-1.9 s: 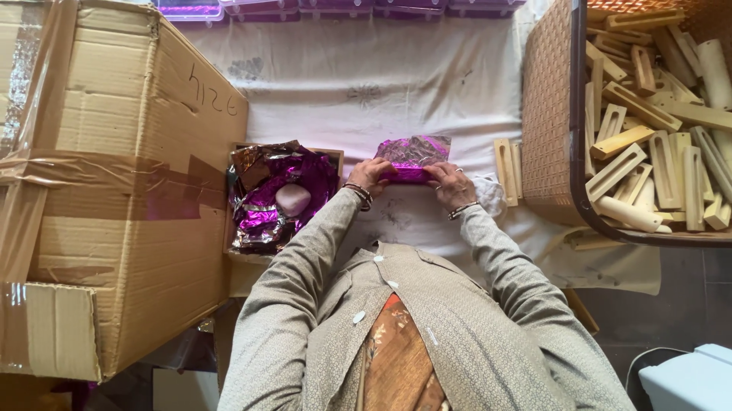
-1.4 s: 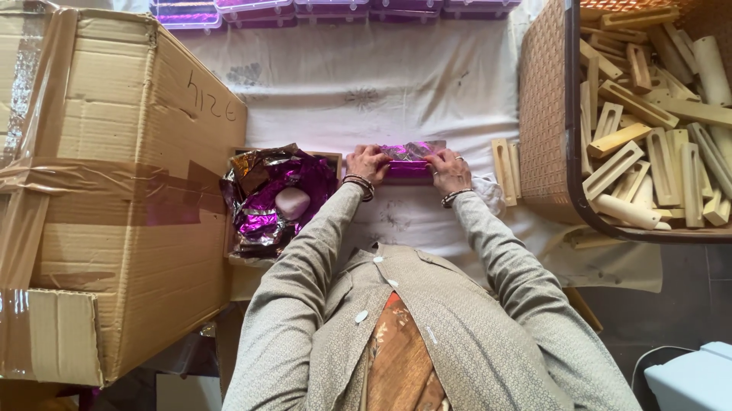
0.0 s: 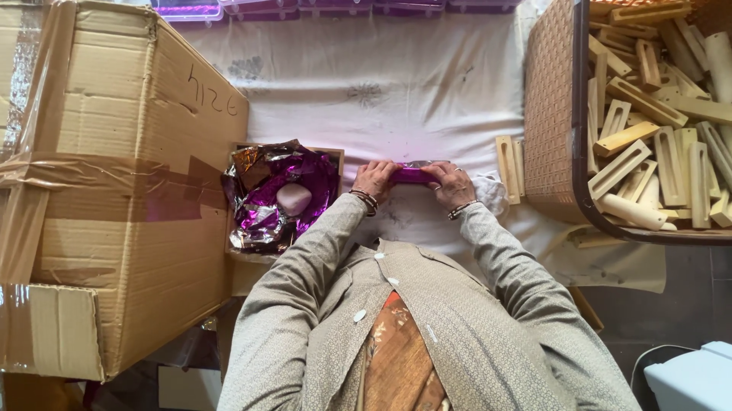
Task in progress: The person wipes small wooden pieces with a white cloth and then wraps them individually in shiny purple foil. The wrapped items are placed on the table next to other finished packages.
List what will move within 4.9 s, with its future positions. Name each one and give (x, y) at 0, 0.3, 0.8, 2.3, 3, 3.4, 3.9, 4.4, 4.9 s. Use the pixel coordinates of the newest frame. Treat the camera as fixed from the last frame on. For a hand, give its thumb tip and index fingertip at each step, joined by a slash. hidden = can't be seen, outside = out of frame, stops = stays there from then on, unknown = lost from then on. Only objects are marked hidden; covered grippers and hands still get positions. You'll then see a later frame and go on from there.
purple foil-wrapped wooden piece: (412, 175) (410, 178) (407, 178) (396, 177) (411, 186) (363, 117) (279, 89) (284, 95) (278, 106)
left hand: (395, 184)/(399, 165) (392, 179)/(400, 169) (396, 192)/(402, 166) (406, 183)/(375, 170) (403, 195)/(403, 173) (342, 132)/(340, 116) (272, 108)/(265, 95) (269, 113)/(268, 111) (313, 164)/(305, 157)
right hand: (430, 186)/(423, 168) (428, 183)/(420, 171) (423, 184)/(420, 165) (415, 198)/(418, 172) (427, 197)/(418, 173) stops

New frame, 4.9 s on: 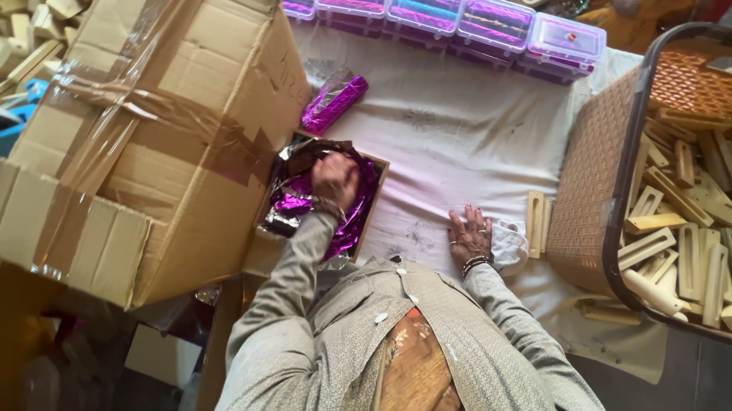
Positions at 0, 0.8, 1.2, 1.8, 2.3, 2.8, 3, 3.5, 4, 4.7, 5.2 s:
white wiping cloth: (508, 244) (503, 250) (499, 246) (504, 263) (504, 263) (504, 263) (504, 263) (504, 263) (506, 261) (508, 259) (447, 223)
slotted wooden piece: hidden hidden hidden hidden hidden hidden (670, 204) (730, 198) (481, 206) (457, 230) (478, 222)
slotted wooden piece: hidden hidden hidden hidden hidden hidden (649, 194) (726, 177) (465, 206) (454, 199) (454, 199)
left hand: (355, 172)/(351, 163) (385, 244)/(387, 224) (406, 264)/(415, 239) (396, 265)/(400, 222) (395, 269)/(399, 222) (396, 270)/(400, 223) (396, 270)/(400, 223) (397, 269)/(400, 222) (396, 267)/(401, 221) (436, 225)/(444, 212) (446, 226)/(447, 232)
right hand: (449, 231)/(451, 210) (487, 246)/(497, 232) (484, 248)/(490, 234) (504, 240)/(527, 219) (601, 237)/(623, 211) (604, 226)/(635, 217) (647, 222)/(662, 220) (686, 205)/(718, 201) (479, 221)/(485, 205) (488, 267)/(497, 251) (454, 237)/(461, 225)

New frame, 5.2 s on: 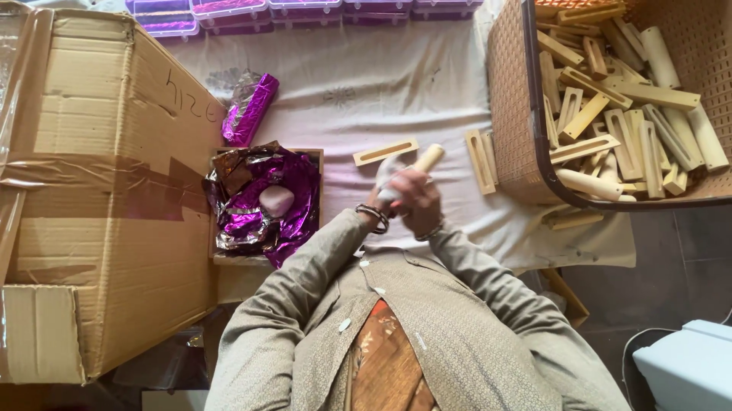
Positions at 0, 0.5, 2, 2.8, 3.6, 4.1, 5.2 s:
white wiping cloth: (390, 180) (427, 171) (424, 172) (478, 158) (400, 208) (434, 188) (445, 173)
slotted wooden piece: (420, 169) (396, 151) (414, 189) (399, 169) (377, 175) (377, 175) (383, 168)
slotted wooden piece: (385, 152) (385, 152) (385, 152) (385, 152) (428, 184) (417, 164) (396, 199)
left hand: (397, 184)/(400, 189) (392, 177)/(390, 172) (404, 194)/(408, 199) (388, 195)/(386, 180) (404, 198)/(405, 199) (410, 192)/(409, 176) (381, 187)/(381, 185)
right hand: (398, 191)/(401, 177) (437, 147)/(424, 154) (418, 162)/(427, 162) (469, 145)/(479, 144) (395, 199)/(401, 187) (454, 160)/(440, 166) (434, 173)/(442, 166)

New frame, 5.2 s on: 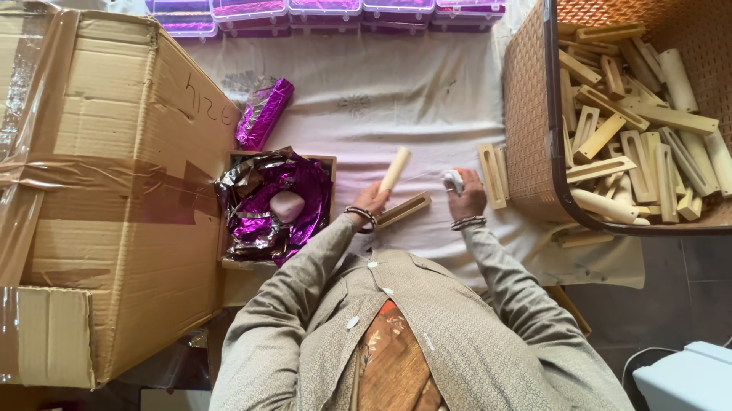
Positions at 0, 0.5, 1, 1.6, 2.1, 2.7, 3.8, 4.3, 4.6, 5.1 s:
white wiping cloth: (454, 182) (466, 184) (481, 199) stops
slotted wooden piece: (392, 174) (433, 206) (415, 205) (434, 187) (406, 200) (401, 203) (441, 154) (430, 185) (406, 183) (398, 202)
slotted wooden piece: (403, 210) (403, 210) (401, 202) (398, 193) (401, 220) (398, 213) (457, 159) (437, 179) (408, 189) (400, 209)
left hand: (389, 192)/(389, 191) (410, 219)/(412, 215) (403, 206)/(403, 194) (384, 212)/(383, 205) (391, 218)/(387, 183) (378, 203)/(369, 178) (375, 210)/(370, 194) (375, 211)/(372, 197) (376, 212)/(373, 197) (392, 206)/(390, 185)
right hand: (443, 182)/(451, 175) (457, 178)/(462, 177) (415, 211)/(419, 192) (444, 198)/(447, 193) (415, 221)/(422, 201) (426, 221)/(416, 195) (425, 175)/(431, 165) (417, 192)/(422, 180) (418, 194)/(419, 177) (407, 210)/(405, 191)

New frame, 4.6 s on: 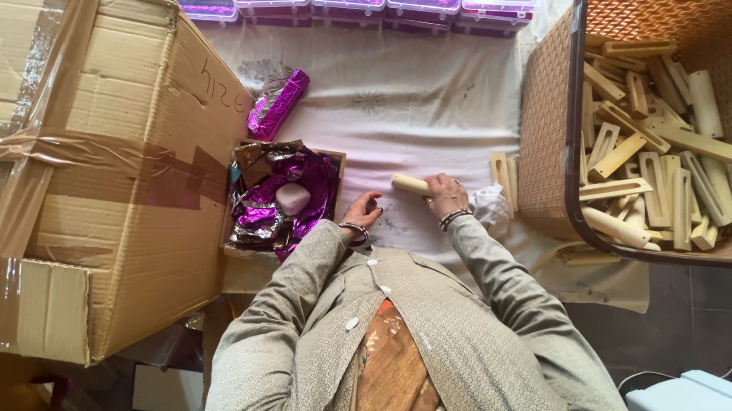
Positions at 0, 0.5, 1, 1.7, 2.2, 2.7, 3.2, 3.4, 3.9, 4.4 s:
slotted wooden piece: (415, 185) (405, 203) (409, 182) (399, 179) (404, 187) stops
slotted wooden piece: (416, 191) (406, 210) (409, 188) (400, 187) (410, 196) stops
purple and silver foil sheet: hidden hidden hidden hidden hidden hidden hidden (320, 198) (379, 181) (429, 189)
left hand: (381, 211)/(379, 196) (398, 207)/(398, 186) (392, 192)/(397, 177) (336, 177)/(335, 166) (310, 204)/(287, 179) (311, 205)/(290, 175) (310, 205)/(288, 175) (311, 205)/(288, 174) (314, 199)/(294, 177) (411, 222)/(407, 188)
right hand: (426, 198)/(428, 180) (413, 212)/(412, 193) (418, 194)/(420, 178) (420, 190)/(414, 172) (365, 179)/(363, 171) (333, 215)/(316, 208) (333, 221)/(317, 209) (332, 218)/(322, 211) (384, 190)/(381, 181) (432, 191)/(429, 184)

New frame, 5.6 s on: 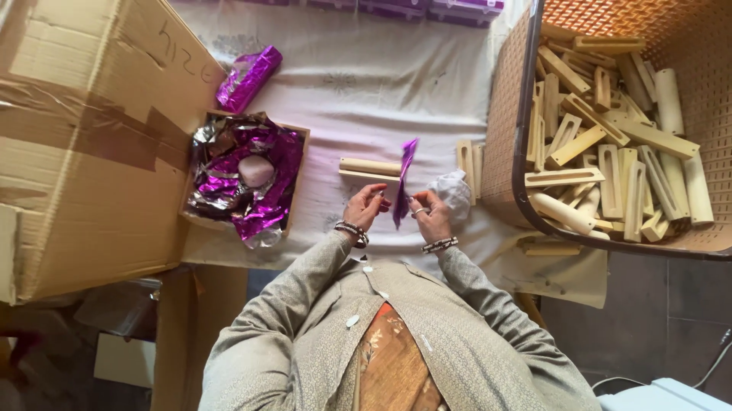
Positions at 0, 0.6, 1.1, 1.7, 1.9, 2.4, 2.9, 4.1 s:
purple and silver foil sheet: (405, 180) (380, 184) (363, 177) (361, 173) (354, 170) (363, 166) (373, 173) (376, 164)
left hand: (382, 195)/(386, 186) (370, 189)/(371, 177) (355, 183)/(357, 167) (355, 174)/(356, 160) (346, 165)/(347, 151) (340, 162)/(337, 154) (362, 181)/(360, 154) (325, 168)/(329, 162)
right hand: (413, 198)/(411, 198) (373, 208)/(373, 207) (356, 201)/(364, 189) (364, 193)/(361, 181) (372, 191)/(370, 186) (395, 180)/(394, 174) (401, 172)/(396, 162) (417, 176)/(417, 171)

